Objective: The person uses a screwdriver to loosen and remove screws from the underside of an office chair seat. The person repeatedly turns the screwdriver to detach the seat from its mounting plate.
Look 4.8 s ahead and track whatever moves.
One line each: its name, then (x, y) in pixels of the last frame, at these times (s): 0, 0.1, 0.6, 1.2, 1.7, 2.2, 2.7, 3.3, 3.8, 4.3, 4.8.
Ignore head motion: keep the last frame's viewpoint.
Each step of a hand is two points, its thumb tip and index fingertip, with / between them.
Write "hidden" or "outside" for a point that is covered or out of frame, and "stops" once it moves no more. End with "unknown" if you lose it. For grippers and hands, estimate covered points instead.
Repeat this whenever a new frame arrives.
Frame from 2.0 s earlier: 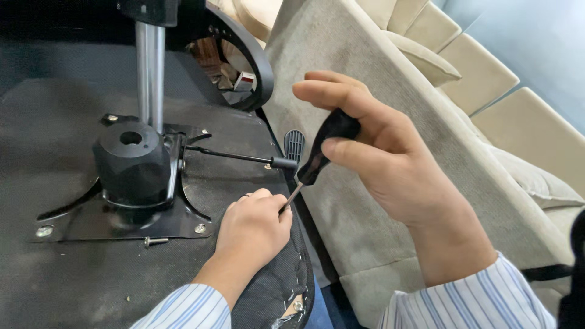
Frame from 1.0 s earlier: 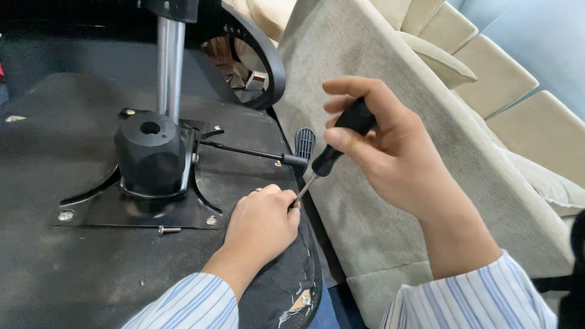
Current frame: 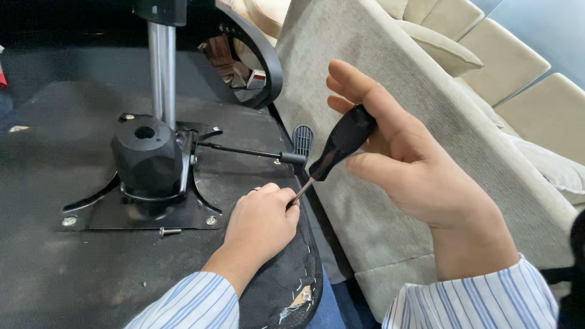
right hand: (358, 165)/(336, 72) (346, 156)/(339, 64) (346, 148)/(322, 114) (334, 159)/(323, 139) (343, 153)/(334, 136) (352, 157)/(345, 136) (345, 149)/(336, 124) (341, 143)/(357, 132) (373, 152)/(341, 145) (361, 154)/(341, 142) (351, 135)/(337, 96)

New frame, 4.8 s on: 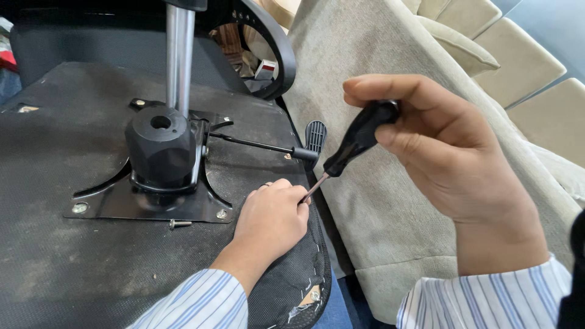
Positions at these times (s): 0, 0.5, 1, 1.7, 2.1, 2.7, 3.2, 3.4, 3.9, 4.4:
black-handled screwdriver: (344, 155) (348, 154) (349, 152) (339, 151) (344, 158) (348, 159) (352, 161) (346, 160) (332, 147) (343, 152)
right hand: (377, 136)/(365, 95) (374, 118)/(371, 90) (364, 130)/(368, 94) (361, 147)/(345, 80) (363, 128)/(354, 85) (368, 118)/(366, 88) (387, 122)/(383, 88) (361, 118)/(362, 94) (343, 137)/(343, 71) (343, 135)/(356, 95)

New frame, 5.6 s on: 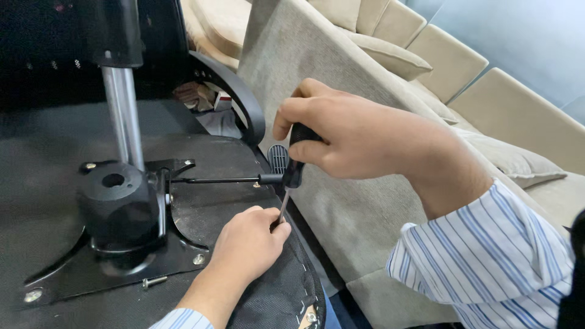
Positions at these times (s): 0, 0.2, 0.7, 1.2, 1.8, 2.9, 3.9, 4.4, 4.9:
black-handled screwdriver: (294, 170) (297, 170) (296, 167) (309, 172) (306, 172) (297, 171) (312, 172) (304, 173) (297, 173)
right hand: (289, 154)/(275, 139) (294, 151)/(293, 138) (285, 145)/(293, 118) (311, 137)/(319, 135) (306, 156)/(323, 139) (297, 160)/(289, 146) (329, 164)/(318, 148) (310, 159)/(305, 139) (298, 164)/(292, 145)

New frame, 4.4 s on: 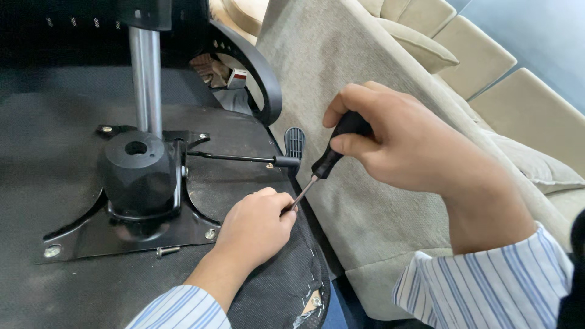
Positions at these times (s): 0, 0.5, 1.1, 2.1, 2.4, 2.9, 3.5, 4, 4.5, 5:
right hand: (338, 145)/(334, 125) (325, 149)/(320, 129) (342, 137)/(352, 131) (346, 153)/(332, 134) (337, 139)/(342, 131) (355, 156)/(344, 136) (332, 147)/(335, 125) (328, 137)/(343, 126) (327, 143)/(349, 123) (340, 156)/(341, 130)

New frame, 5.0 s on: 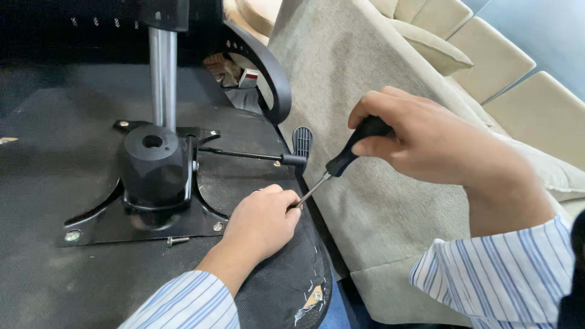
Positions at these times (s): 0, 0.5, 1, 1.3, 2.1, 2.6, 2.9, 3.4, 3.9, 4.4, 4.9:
left hand: (297, 208)/(296, 207) (297, 210)/(297, 208) (296, 209)/(296, 208) (309, 212)/(297, 211) (300, 208)/(293, 210) stops
right hand: (349, 151)/(352, 126) (354, 151)/(347, 126) (358, 147)/(357, 124) (363, 142)/(374, 130) (348, 141)/(344, 128) (348, 141)/(351, 134) (354, 153)/(334, 127) (344, 144)/(349, 130) (345, 137)/(358, 122) (337, 141)/(344, 119) (347, 144)/(347, 132)

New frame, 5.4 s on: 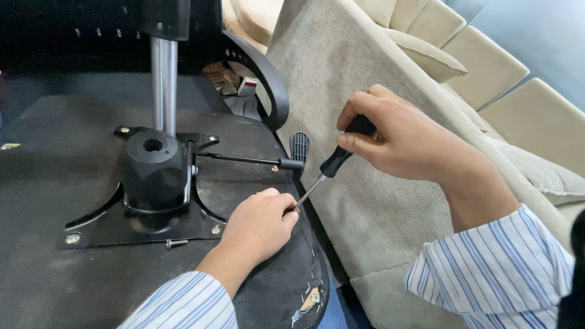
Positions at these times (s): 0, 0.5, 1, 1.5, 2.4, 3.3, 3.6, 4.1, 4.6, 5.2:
right hand: (342, 145)/(344, 130) (360, 152)/(338, 142) (353, 154)/(325, 140) (350, 155)/(340, 128) (328, 149)/(340, 121) (343, 145)/(332, 130) (344, 140)/(348, 136) (349, 145)/(356, 138) (338, 152)/(337, 135) (345, 154)/(342, 135)

